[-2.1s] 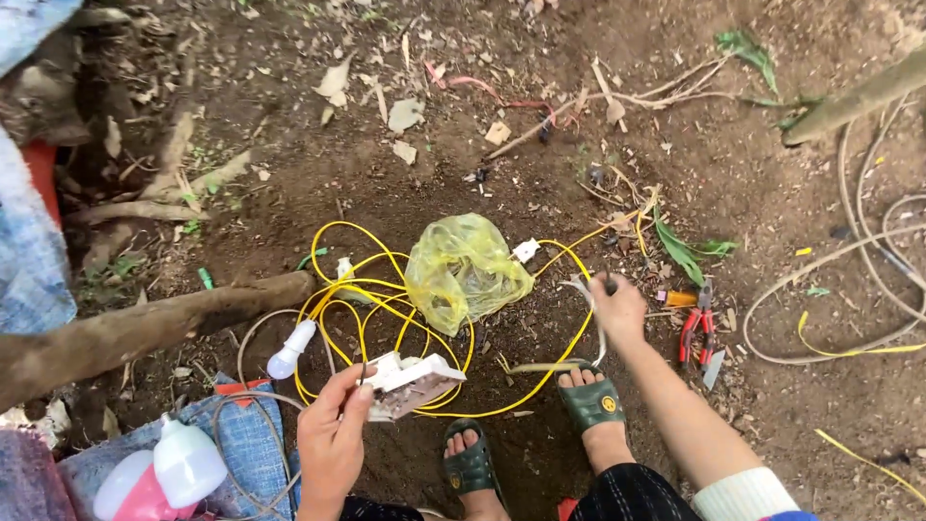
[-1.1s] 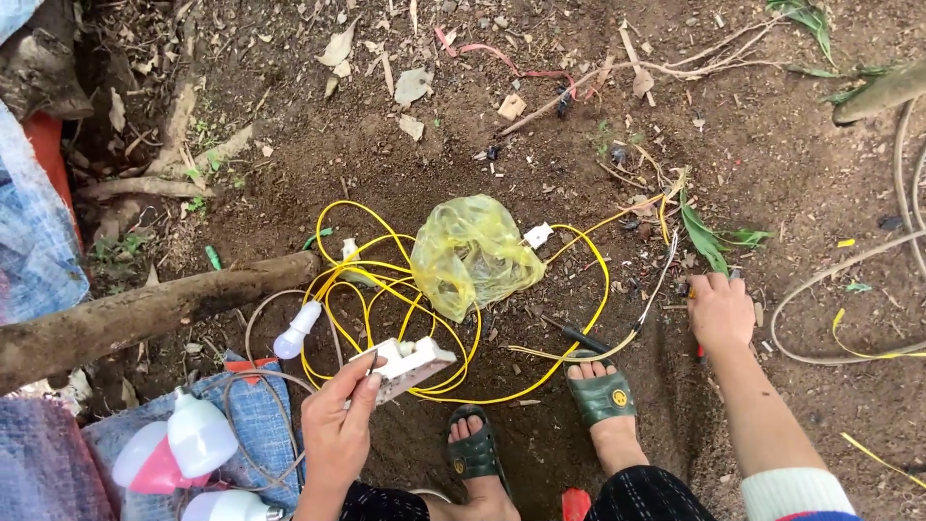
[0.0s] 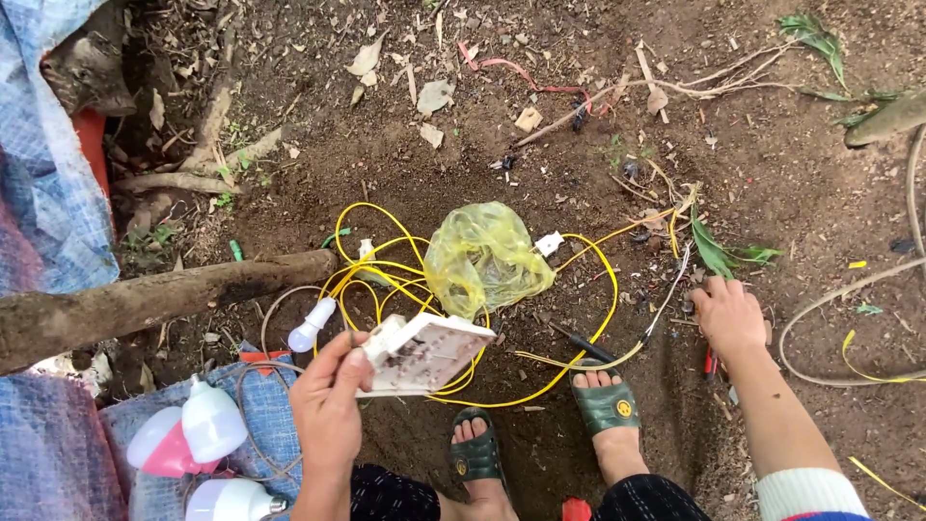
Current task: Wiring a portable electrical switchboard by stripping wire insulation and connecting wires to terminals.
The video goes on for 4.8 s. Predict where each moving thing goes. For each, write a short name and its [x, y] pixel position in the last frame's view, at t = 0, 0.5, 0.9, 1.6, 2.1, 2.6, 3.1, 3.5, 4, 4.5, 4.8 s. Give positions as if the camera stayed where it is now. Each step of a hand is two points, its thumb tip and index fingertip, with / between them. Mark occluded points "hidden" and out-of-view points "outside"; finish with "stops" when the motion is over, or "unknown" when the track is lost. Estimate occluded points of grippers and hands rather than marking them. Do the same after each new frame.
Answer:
white electrical switchboard: [421, 356] [391, 347] [389, 329] [390, 355] [427, 419] [430, 493] [455, 492] [461, 493] [460, 490] [467, 503] [464, 491]
orange lighter: [678, 287] [655, 277] [610, 251] [535, 208] [503, 367] [503, 397] [492, 405] [491, 407] [490, 407] [498, 382] [497, 389]
yellow plastic bag of parts: [485, 259] [485, 259] [478, 232] [485, 239] [470, 227] stops
left hand: [360, 359]/[363, 337] [326, 357]/[328, 337] [347, 369]/[350, 347] [363, 371]/[364, 346] [396, 403]/[407, 392] [399, 463]/[411, 451] [430, 462]/[444, 449] [439, 464]/[450, 451] [439, 460]/[445, 445] [443, 465]/[456, 456] [440, 460]/[447, 453]
right hand: [699, 312]/[701, 298] [650, 262]/[651, 244] [499, 237]/[490, 226] [521, 219]/[527, 207] [490, 313]/[473, 355] [489, 377]/[471, 395] [490, 408]/[478, 415] [487, 410]/[472, 409] [483, 416]/[481, 418] [497, 397]/[481, 398] [487, 410]/[484, 413]

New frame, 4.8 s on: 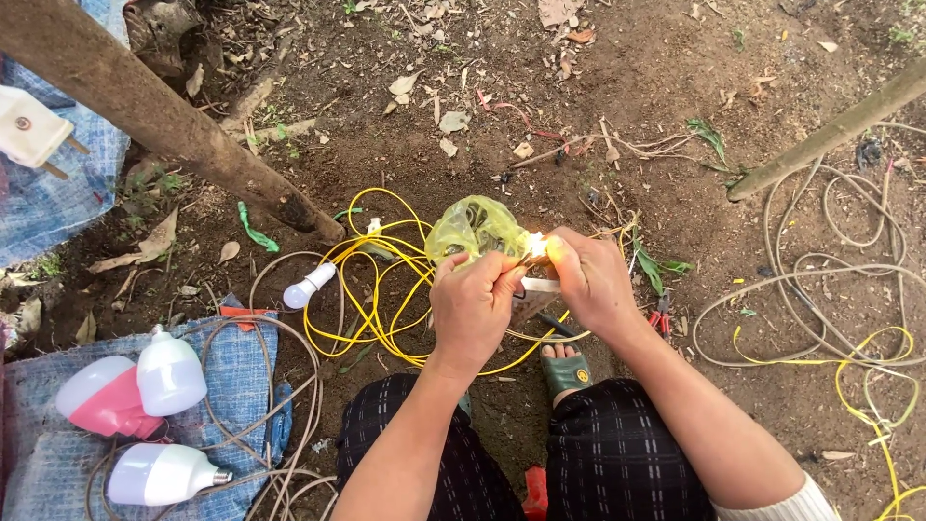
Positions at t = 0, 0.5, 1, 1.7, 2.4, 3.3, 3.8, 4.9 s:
white electrical switchboard: [534, 300] [533, 300] [537, 305] [518, 286] [501, 267] [500, 323] [487, 321] [498, 330]
orange lighter: [547, 255] [542, 253] [546, 256] [603, 284] [635, 299] stops
red and black pliers: [661, 317] [661, 317] [661, 317] [661, 317] [682, 326] [722, 265] [582, 248] [528, 308]
left hand: [523, 268]/[522, 275] [524, 267]/[521, 275] [523, 269]/[524, 281] [497, 280]/[503, 269] [472, 270]/[473, 266] [476, 281]/[484, 294] [463, 282]/[471, 304] [481, 293]/[491, 302]
right hand: [553, 240]/[540, 265] [552, 237]/[550, 266] [555, 241]/[549, 266] [677, 309]/[675, 307] [668, 348]/[683, 363] [682, 334]/[695, 308] [592, 314]/[554, 270] [549, 346]/[542, 328]

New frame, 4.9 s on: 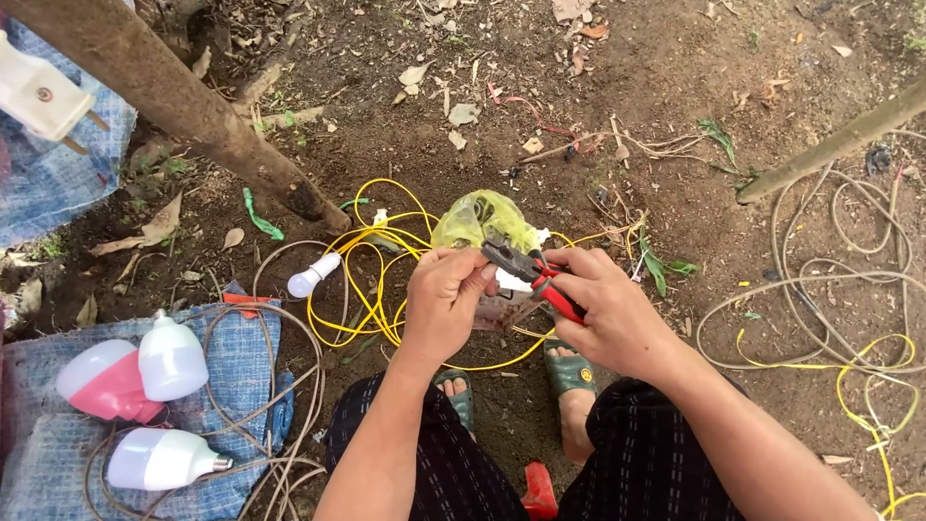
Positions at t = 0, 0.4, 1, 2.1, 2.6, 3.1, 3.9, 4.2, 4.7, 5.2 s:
white electrical switchboard: [508, 300] [509, 305] [510, 306] [511, 328] [512, 325] [509, 342] [517, 330] [491, 306] [515, 288] [496, 296]
red and black pliers: [538, 279] [536, 278] [534, 280] [544, 288] [542, 287] [552, 302] [611, 251] [682, 283] [705, 392] [716, 384]
left hand: [492, 262]/[502, 272] [497, 270]/[496, 290] [496, 272]/[494, 292] [507, 279]/[506, 298] [508, 278]/[512, 288] [511, 296]/[515, 303] [515, 300]/[522, 295] [464, 294]/[480, 280] [497, 301]/[505, 300] [462, 300]/[470, 290]
right hand: [556, 318]/[550, 301] [557, 311]/[553, 299] [554, 305]/[556, 300] [571, 325]/[554, 330] [573, 324]/[557, 337] [571, 354]/[557, 357] [619, 285]/[617, 282] [684, 309]/[692, 305] [709, 386]/[716, 374] [628, 371]/[623, 363]

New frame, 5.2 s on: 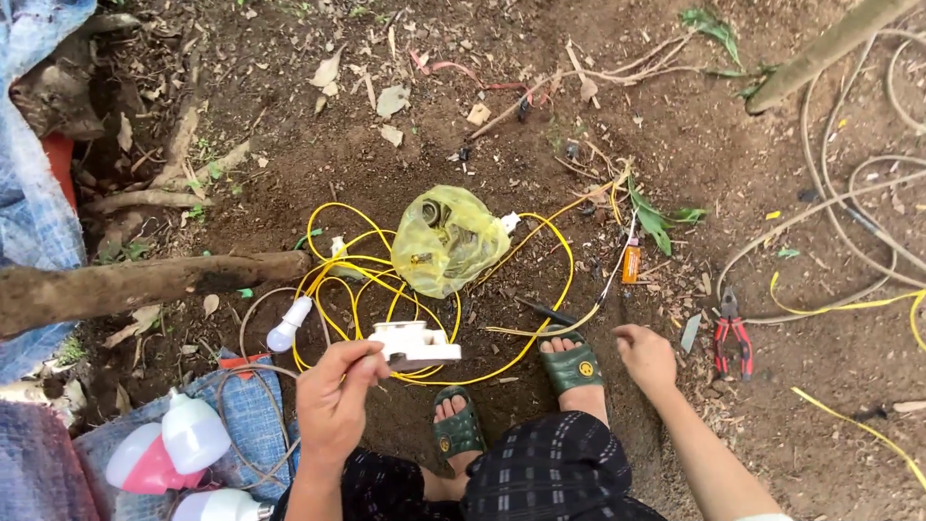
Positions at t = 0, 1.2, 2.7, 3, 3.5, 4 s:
white electrical switchboard: [414, 346] [392, 296] [371, 388] [333, 462] [364, 472] [362, 470]
short white and beige wire: [596, 307] [600, 291] hidden hidden hidden outside
left hand: [373, 363]/[381, 349] [336, 319]/[336, 299] [269, 364]/[269, 351] [217, 426]/[225, 410] [318, 419]/[322, 414] [337, 420]/[349, 409]
right hand: [624, 340]/[618, 331] [650, 238]/[651, 233] [393, 346]/[386, 339] [356, 389]/[352, 376] [352, 418]/[358, 401] [364, 399]/[361, 395]

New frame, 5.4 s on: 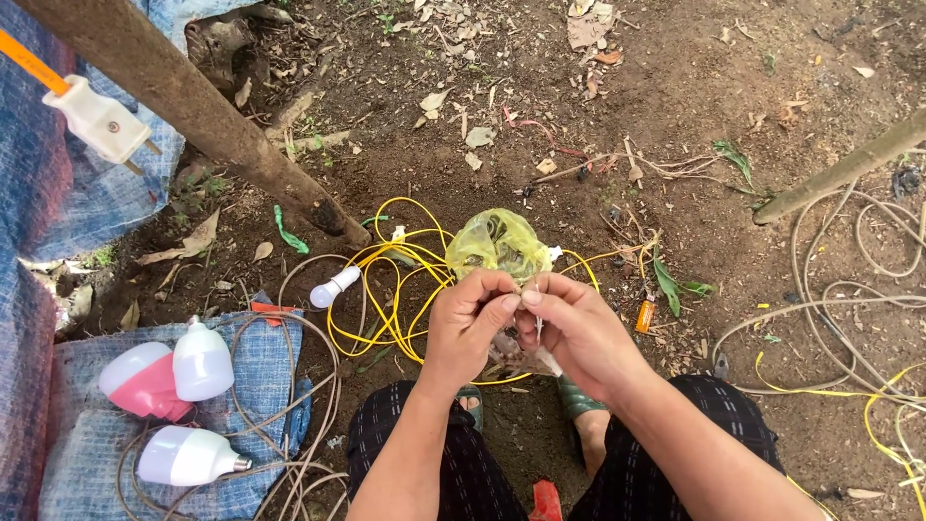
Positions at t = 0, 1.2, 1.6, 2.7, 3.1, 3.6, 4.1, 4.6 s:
white electrical switchboard: [521, 352] [497, 360] [494, 327] [482, 280] [501, 282] [500, 283] [514, 289] [466, 261]
red and black pliers: [721, 369] [721, 369] [721, 369] [721, 369] [737, 378] [729, 390] [828, 355] [525, 206]
short white and beige wire: [540, 330] [538, 355] [544, 355] [492, 304] [498, 299] hidden hidden hidden
left hand: [525, 296]/[528, 299] [532, 349]/[535, 346] [541, 354]/[544, 351] [463, 297]/[460, 289] [483, 290]/[481, 283] [484, 279]/[486, 276] [502, 250]/[507, 243] [467, 238]/[470, 236]
right hand: [526, 293]/[522, 302] [550, 325]/[565, 331] [554, 349]/[565, 361] [737, 399]/[765, 418] [725, 413]/[741, 426] [742, 431]/[762, 401] [870, 326]/[894, 300] [604, 259]/[601, 247]

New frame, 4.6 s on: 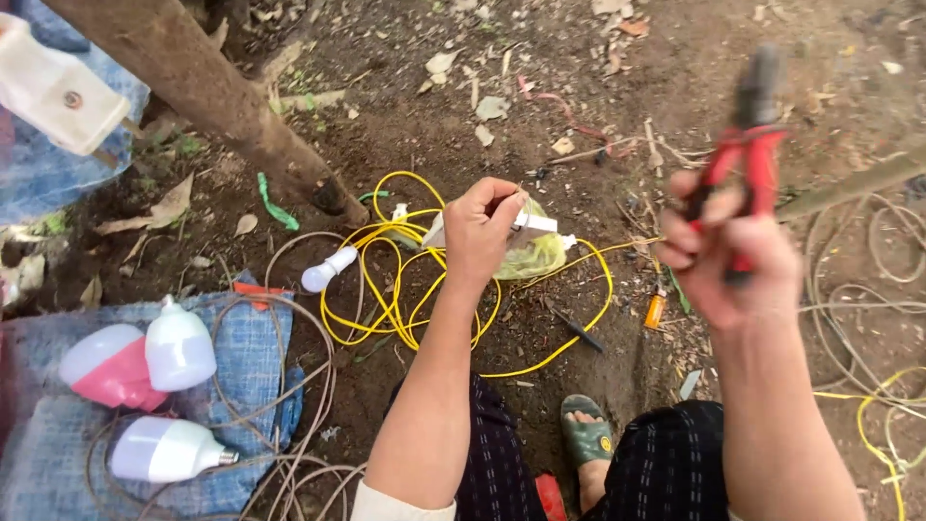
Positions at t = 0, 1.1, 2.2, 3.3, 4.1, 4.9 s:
white electrical switchboard: [514, 227] [531, 273] [495, 282] [525, 318] [530, 304] [539, 298]
red and black pliers: [744, 156] [641, 213] [624, 288] [632, 285] [643, 285] [631, 298]
left hand: [518, 201]/[521, 199] [541, 241]/[543, 241] [545, 268]/[550, 270] [548, 275]/[554, 271] [551, 259]/[560, 258] [559, 253]/[566, 254]
right hand: [716, 232]/[723, 218] [678, 229]/[648, 189] [677, 294]/[665, 305] [680, 288]/[650, 252] [685, 299]/[663, 268] [628, 335]/[614, 295]

